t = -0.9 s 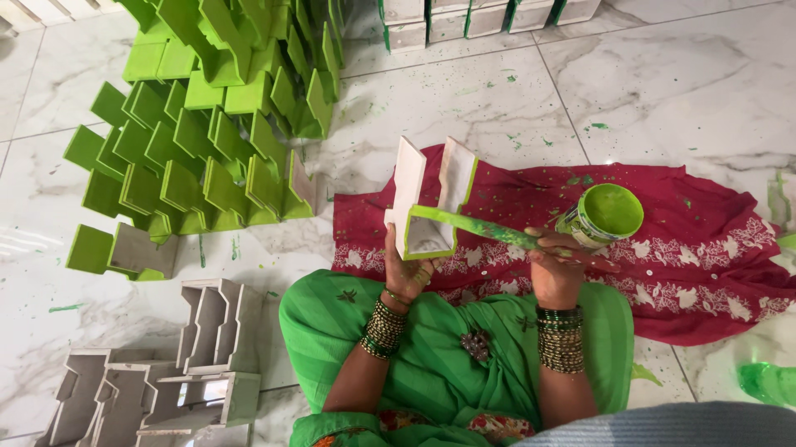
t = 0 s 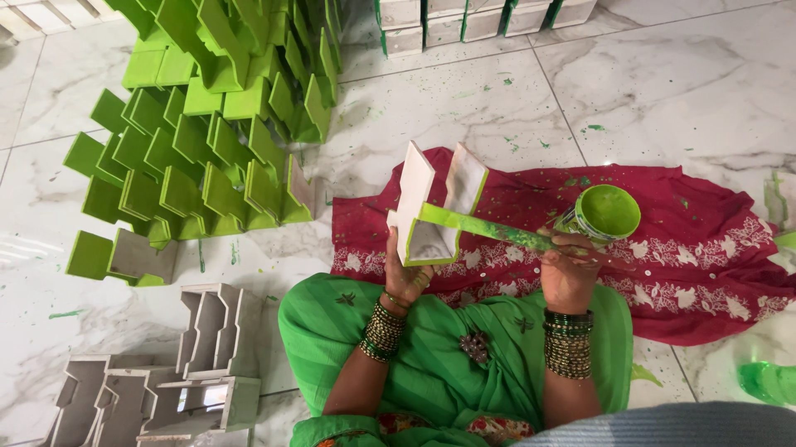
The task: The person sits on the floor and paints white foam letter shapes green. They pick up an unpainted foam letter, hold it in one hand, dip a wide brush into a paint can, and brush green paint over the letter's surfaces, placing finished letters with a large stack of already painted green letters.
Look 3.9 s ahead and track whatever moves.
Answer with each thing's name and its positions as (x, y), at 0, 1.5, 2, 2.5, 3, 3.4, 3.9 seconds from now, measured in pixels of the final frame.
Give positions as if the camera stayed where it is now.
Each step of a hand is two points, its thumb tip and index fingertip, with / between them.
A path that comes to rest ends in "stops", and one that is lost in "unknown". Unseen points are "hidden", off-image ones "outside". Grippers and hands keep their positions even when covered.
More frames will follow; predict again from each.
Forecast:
wide paintbrush coated in green paint: (517, 237) (539, 230) (547, 228) (553, 230) (556, 231) (571, 220) (687, 263)
left hand: (390, 230)/(421, 223) (395, 231)/(424, 223) (397, 231)/(426, 224) (396, 231)/(426, 223) (398, 231)/(427, 225) (397, 231)/(425, 223) (415, 261)/(414, 258)
right hand: (552, 256)/(563, 241) (576, 253)/(590, 239) (582, 253)/(596, 238) (593, 259)/(607, 246) (597, 257)/(609, 243) (617, 253)/(630, 244) (712, 278)/(725, 282)

